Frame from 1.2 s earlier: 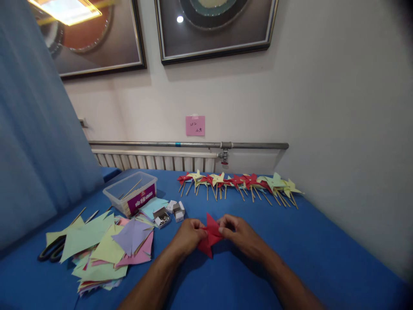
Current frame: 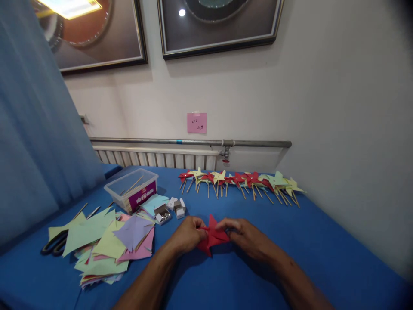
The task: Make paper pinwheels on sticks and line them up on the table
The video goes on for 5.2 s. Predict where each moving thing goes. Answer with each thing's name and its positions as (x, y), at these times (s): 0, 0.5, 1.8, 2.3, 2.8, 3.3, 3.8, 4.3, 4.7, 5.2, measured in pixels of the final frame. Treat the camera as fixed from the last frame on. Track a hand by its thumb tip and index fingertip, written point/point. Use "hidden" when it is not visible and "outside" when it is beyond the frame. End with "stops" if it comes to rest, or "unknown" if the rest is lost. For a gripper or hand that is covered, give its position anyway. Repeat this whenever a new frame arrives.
red paper pinwheel: (212, 235) (213, 239) (210, 240) (211, 241) (210, 232) (211, 224) (211, 226) (217, 223) stops
left hand: (206, 235)/(206, 234) (205, 239)/(207, 238) (210, 237)/(207, 237) (212, 234)/(209, 236) (213, 227)/(205, 230) (212, 221)/(206, 224) (212, 220)/(206, 223) (207, 227)/(211, 216) (210, 228)/(217, 225) (209, 236)/(221, 233)
right hand: (229, 235)/(213, 235) (226, 241)/(213, 243) (214, 234)/(213, 233) (213, 234)/(205, 221) (213, 221)/(213, 203) (209, 218)/(207, 218) (208, 221)/(208, 224) (215, 216)/(214, 218) (215, 217)/(217, 222) (211, 219)/(213, 222)

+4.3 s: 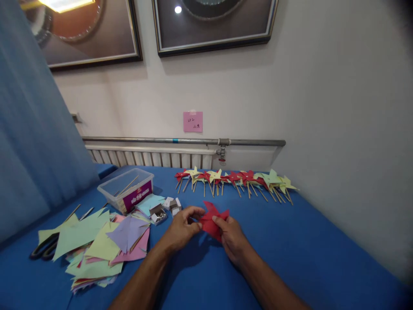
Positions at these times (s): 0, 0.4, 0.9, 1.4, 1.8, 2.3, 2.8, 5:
left hand: (202, 226)/(206, 215) (205, 227)/(212, 224) (204, 235)/(216, 232) (206, 227)/(208, 229) (203, 227)/(203, 229) (202, 225)/(200, 227) (197, 209)/(195, 214) (162, 209)/(163, 214)
right hand: (210, 214)/(210, 217) (210, 215)/(212, 220) (206, 218)/(208, 221) (203, 220)/(205, 221) (204, 220)/(207, 226) (203, 221)/(205, 224) (206, 221)/(206, 223) (206, 223)/(205, 227)

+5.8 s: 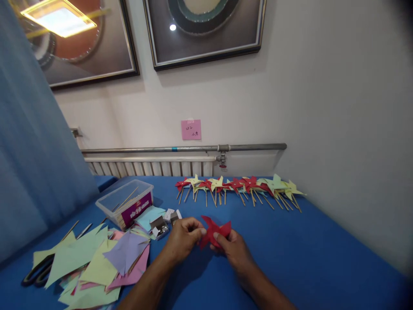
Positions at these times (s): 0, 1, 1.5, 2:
left hand: (205, 229)/(202, 233) (205, 238)/(212, 243) (214, 236)/(212, 237) (211, 235)/(209, 237)

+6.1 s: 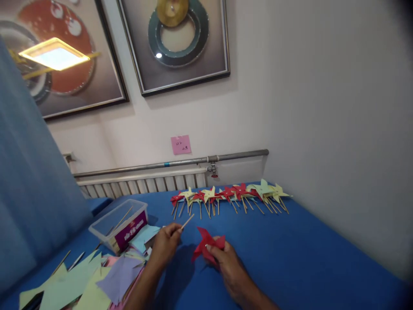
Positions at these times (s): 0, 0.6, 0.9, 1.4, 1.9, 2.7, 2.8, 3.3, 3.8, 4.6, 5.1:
red paper pinwheel: hidden (214, 239) (215, 240) (215, 239) (214, 239) (216, 238) (216, 238) (217, 238) (223, 232) (216, 221) (227, 191)
thin wooden stick: (185, 225) (196, 248) (197, 249) (197, 248) (198, 248) hidden hidden hidden (202, 245) (206, 241) hidden
left hand: (182, 226)/(182, 233) (199, 248)/(197, 255) (199, 248)/(198, 255) (199, 249)/(198, 254) (199, 249)/(198, 255) (199, 250)/(201, 259) (200, 250)/(201, 260) (200, 250)/(202, 260) (194, 247)/(199, 251) (199, 245)/(202, 251) (222, 204)/(224, 208)

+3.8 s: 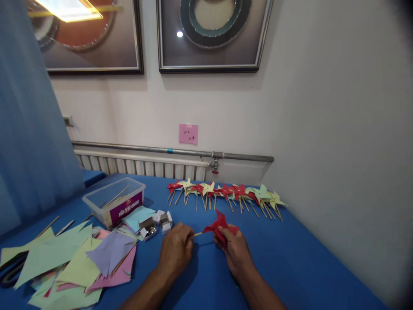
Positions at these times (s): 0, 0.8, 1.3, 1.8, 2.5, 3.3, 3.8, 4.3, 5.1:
red paper pinwheel: (218, 226) (214, 215) (226, 188) stops
purple paper square: (111, 252) (111, 252) (111, 252) (111, 252) (111, 252) (99, 216) (197, 216) (200, 228) (202, 235)
yellow paper square: hidden hidden hidden hidden hidden (107, 229) (129, 239) stops
left hand: (189, 235)/(193, 240) (192, 234)/(195, 240) (221, 200)/(222, 204) unknown
right hand: (216, 223)/(220, 225) (216, 228)/(221, 213) (210, 236)/(207, 220) (208, 232)/(204, 225) (198, 240)/(201, 253) (197, 241)/(199, 252) (214, 224)/(206, 226) (212, 222)/(201, 224) (206, 229)/(199, 228)

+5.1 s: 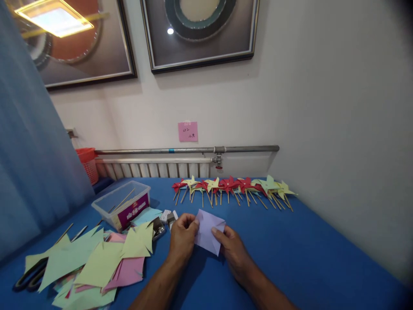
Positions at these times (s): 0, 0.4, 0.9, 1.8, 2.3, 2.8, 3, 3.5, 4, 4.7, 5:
purple paper square: (209, 232) (210, 230) (214, 233) (216, 231) (210, 235) (207, 233) (201, 228) (206, 234) (208, 236) stops
left hand: (201, 218)/(197, 223) (201, 220)/(198, 223) (203, 228)/(211, 231) (204, 227)/(206, 232) (208, 230)/(203, 235) (204, 226)/(196, 232) (199, 222)/(190, 228) (206, 226)/(196, 232) (209, 229)/(200, 234) stops
right hand: (212, 225)/(206, 225) (209, 228)/(206, 227) (215, 223)/(208, 230) (213, 227)/(210, 224) (209, 231)/(206, 232) (213, 224)/(208, 222) (214, 227)/(211, 212) (209, 231)/(209, 236) (210, 227)/(214, 234) (212, 229)/(213, 230) (212, 229)/(212, 227)

